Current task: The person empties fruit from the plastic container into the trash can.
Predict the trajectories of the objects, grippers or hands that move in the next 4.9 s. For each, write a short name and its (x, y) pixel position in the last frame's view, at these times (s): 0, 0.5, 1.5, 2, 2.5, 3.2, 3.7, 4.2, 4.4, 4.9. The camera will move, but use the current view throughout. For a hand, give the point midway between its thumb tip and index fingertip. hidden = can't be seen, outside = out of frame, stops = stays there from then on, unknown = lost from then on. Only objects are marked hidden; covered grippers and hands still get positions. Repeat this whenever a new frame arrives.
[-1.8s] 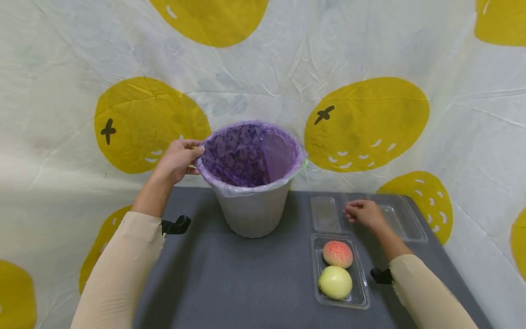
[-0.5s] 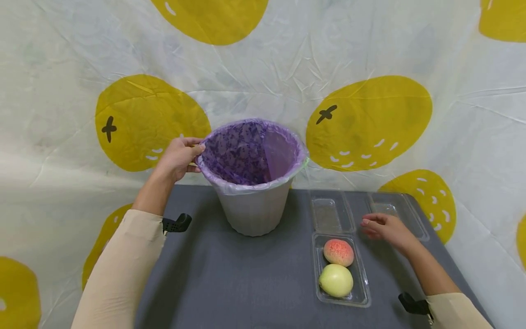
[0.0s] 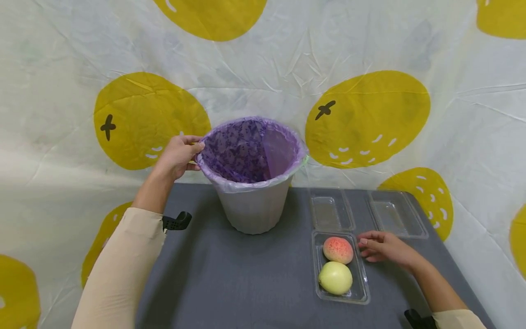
clear plastic container: (340, 267) (340, 267) (339, 267) (337, 268) (340, 268) (345, 253) (345, 233) (349, 214) (352, 204) (354, 180)
pink-red peach: (338, 249) (338, 249) (336, 250) (333, 252) (334, 251) (338, 236) (339, 218) (343, 199) (347, 189) (351, 165)
pale yellow pear: (335, 278) (335, 278) (336, 279) (333, 281) (337, 281) (342, 266) (342, 247) (347, 226) (351, 216) (354, 192)
right hand: (366, 242) (362, 259) (357, 263) (356, 266) (358, 263) (364, 248) (365, 230) (368, 212) (371, 203) (377, 178)

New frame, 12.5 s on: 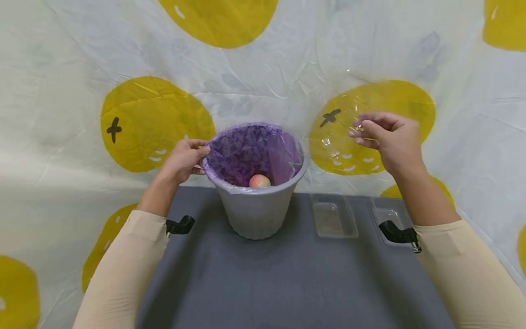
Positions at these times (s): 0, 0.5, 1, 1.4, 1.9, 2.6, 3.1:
clear plastic container: (340, 119) (362, 169) (351, 217) (346, 247) (349, 269) (347, 277) (348, 278)
right hand: (366, 120) (383, 173) (373, 217) (367, 246) (369, 265) (370, 274) (378, 233)

